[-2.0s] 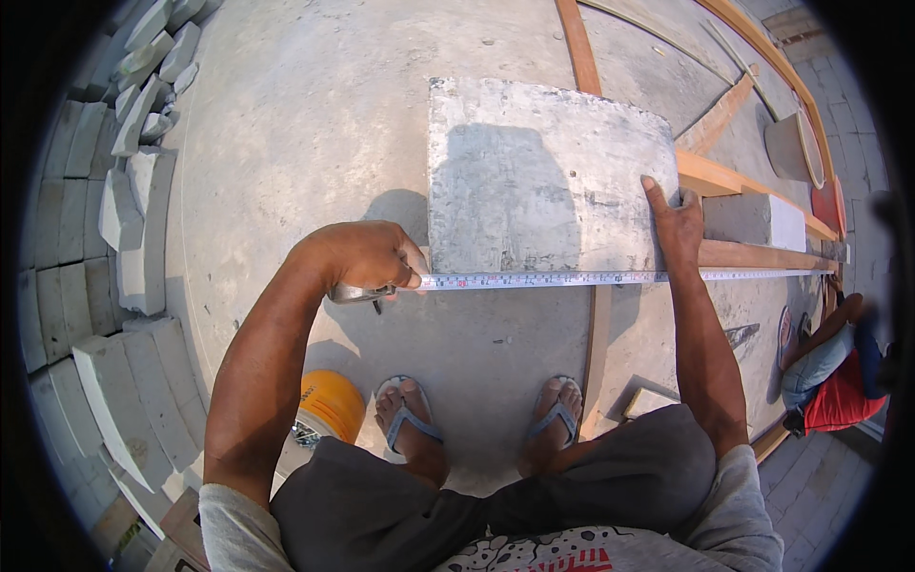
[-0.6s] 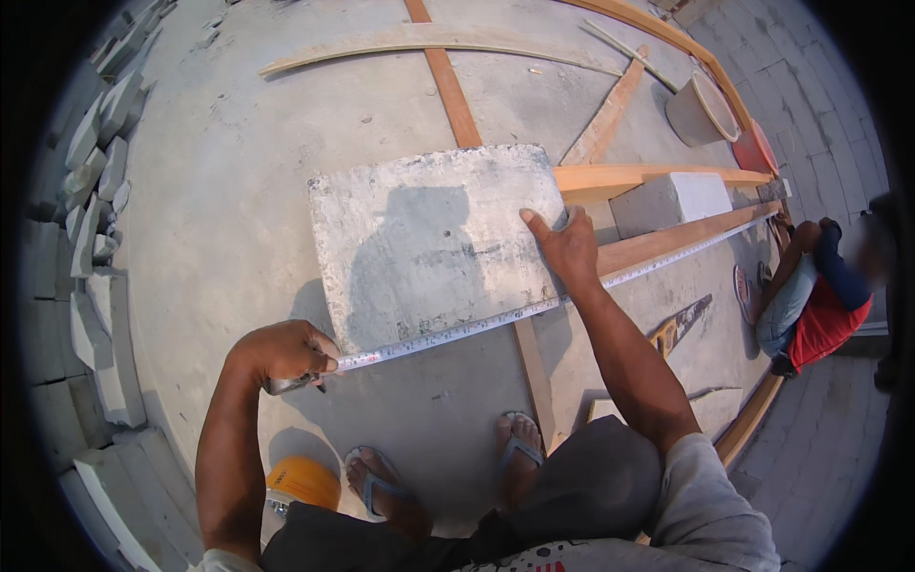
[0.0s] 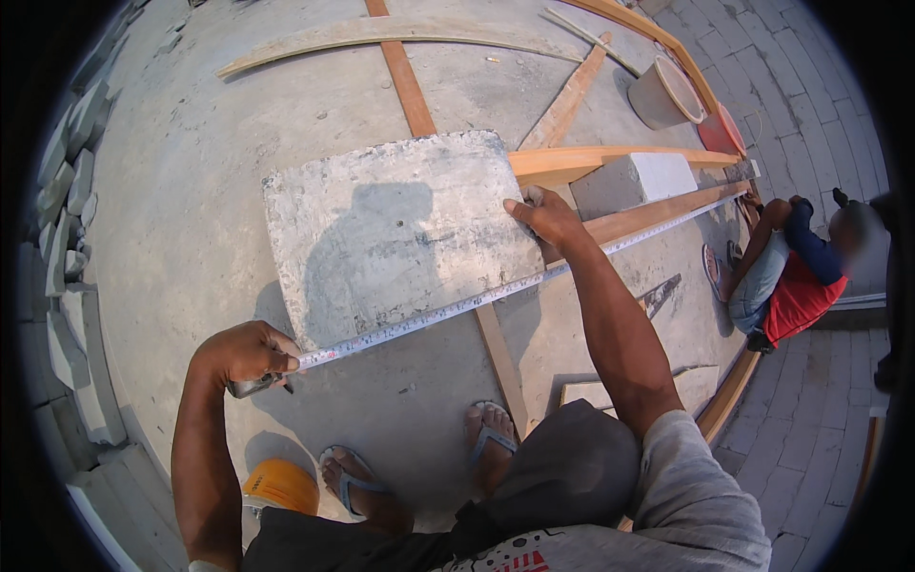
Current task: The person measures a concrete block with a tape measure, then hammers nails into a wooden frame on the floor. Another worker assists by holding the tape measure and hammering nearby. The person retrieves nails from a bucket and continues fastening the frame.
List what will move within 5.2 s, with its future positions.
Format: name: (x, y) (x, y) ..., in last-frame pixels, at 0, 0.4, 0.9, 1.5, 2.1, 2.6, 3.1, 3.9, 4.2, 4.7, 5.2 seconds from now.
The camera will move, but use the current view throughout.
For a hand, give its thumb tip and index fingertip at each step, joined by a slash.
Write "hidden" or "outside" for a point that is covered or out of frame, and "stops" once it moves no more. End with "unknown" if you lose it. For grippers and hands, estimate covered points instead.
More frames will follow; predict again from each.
tape measure with silver case: (257, 383) (256, 384) (260, 386) (255, 384) (254, 381) (293, 392) (296, 383) (303, 402) (303, 402) (303, 402) hidden
cement-stained gray-white board: (400, 237) (399, 238) (398, 238) (399, 232) (401, 233) (393, 237) (395, 243) (393, 240) (395, 235) (405, 216) (409, 215)
left hand: (295, 369)/(300, 367) (293, 368)/(297, 367) (296, 371)/(300, 369) (300, 368)/(304, 366) (299, 366)/(303, 362) (318, 392)/(318, 385) (319, 381)/(316, 369) (296, 264)/(303, 258) (296, 280)/(257, 227) (401, 321)/(414, 237) (398, 321)/(423, 241)
right hand: (507, 205)/(514, 206) (505, 203)/(510, 206) (505, 203)/(514, 202) (511, 201)/(515, 202) (511, 201)/(515, 202) (500, 205)/(512, 205) (501, 208)/(512, 213) (502, 223)/(513, 214) (495, 226)/(507, 218) (493, 221)/(505, 219) (489, 229)/(511, 212)

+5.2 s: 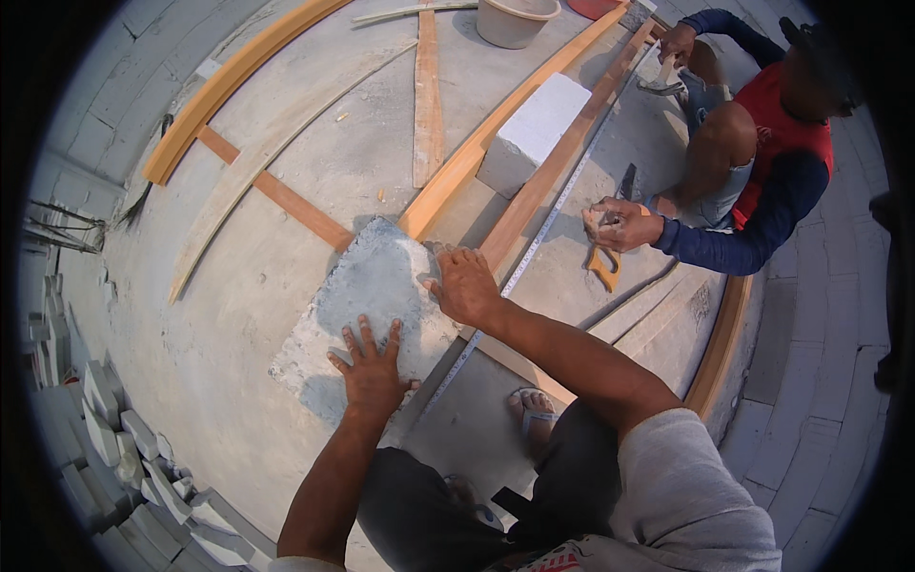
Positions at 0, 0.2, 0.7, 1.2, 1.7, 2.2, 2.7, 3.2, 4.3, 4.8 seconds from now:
right hand: (431, 286)/(440, 255) (440, 368)/(444, 341) (498, 451)/(504, 434) (513, 440)/(520, 429) stops

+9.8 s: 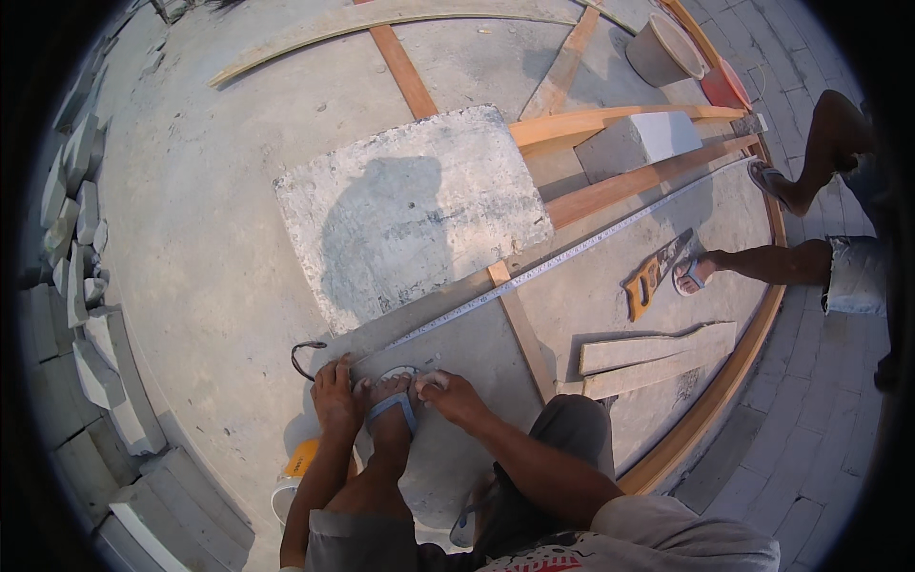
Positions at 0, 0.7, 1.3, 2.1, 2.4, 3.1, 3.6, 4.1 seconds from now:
tape measure with silver case: (340, 376) (307, 393) (321, 403) (316, 395) (322, 369) (329, 375) stops
left hand: (369, 386)/(352, 362) (317, 394)/(317, 394) (334, 392)/(334, 394) (336, 380)/(332, 384) (340, 361)/(331, 357) (330, 277)/(328, 267) stops
right hand: (418, 385)/(418, 385) (400, 373)/(403, 371) (529, 282)/(522, 284) (557, 274)/(552, 276) (464, 289)/(456, 299) (413, 278)/(412, 295) (415, 281)/(418, 279) (421, 281)/(418, 281)

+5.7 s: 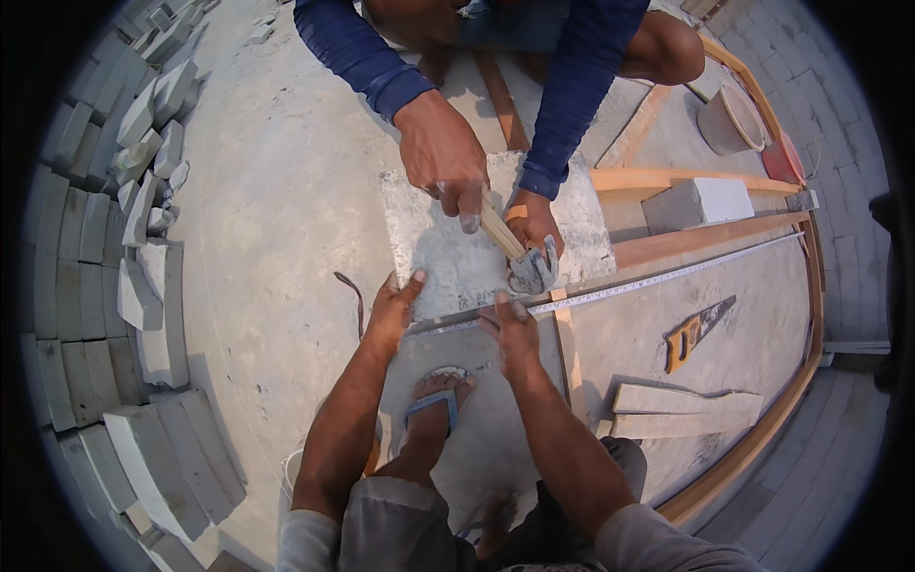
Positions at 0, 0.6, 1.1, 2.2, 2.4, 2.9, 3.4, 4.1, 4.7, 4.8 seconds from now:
cement-stained gray-white board: (479, 243) (485, 228) (487, 230) (493, 212) (488, 218) (489, 213) (489, 218) (489, 220) stops
right hand: (499, 294)/(493, 298) (494, 376)/(488, 380) (492, 393)/(490, 397) (524, 394)/(520, 402) (522, 397)/(518, 403) (527, 397)/(524, 403) (521, 398)/(520, 401) stops

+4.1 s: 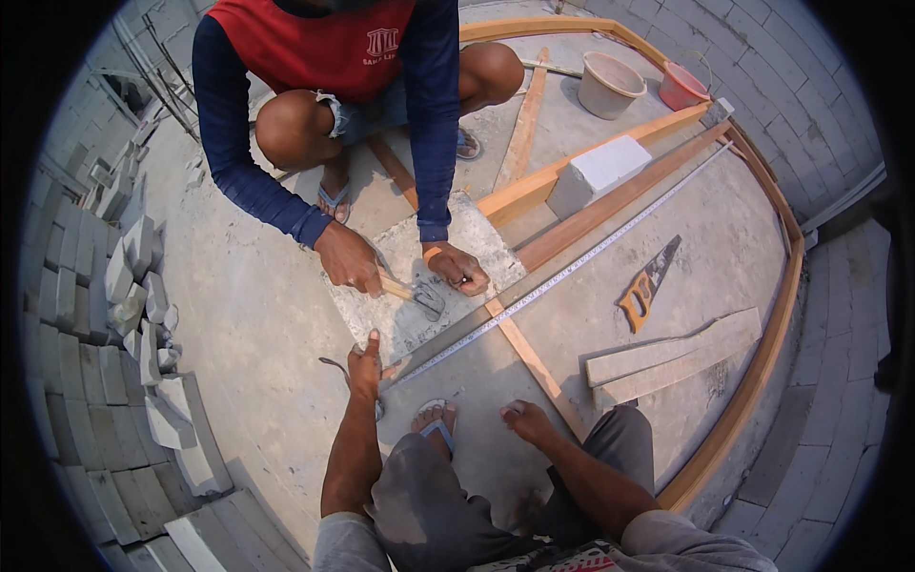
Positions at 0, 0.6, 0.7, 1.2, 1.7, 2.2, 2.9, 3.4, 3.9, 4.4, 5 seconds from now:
tape measure with silver case: (379, 408) (379, 408) (379, 408) (379, 408) (379, 408) (379, 408) (379, 408) (379, 408) (379, 408) (367, 425) (367, 446)
left hand: (374, 332)/(376, 342) (374, 331)/(375, 340) (374, 331)/(374, 340) (375, 331)/(374, 339) (369, 333)/(376, 338) (369, 335)/(374, 347) (370, 337)/(375, 345) (371, 338)/(372, 343) (386, 383)/(364, 368) (376, 429)/(369, 414) (364, 450)/(361, 446)
right hand: (501, 411)/(506, 415) (504, 412)/(509, 417) (503, 413)/(508, 417) (503, 413)/(508, 417) (477, 368)/(472, 371) (439, 317)/(439, 330) (442, 319)/(441, 326) (458, 347)/(461, 357) (490, 364)/(491, 372) (499, 344)/(500, 354) (613, 291)/(604, 291)

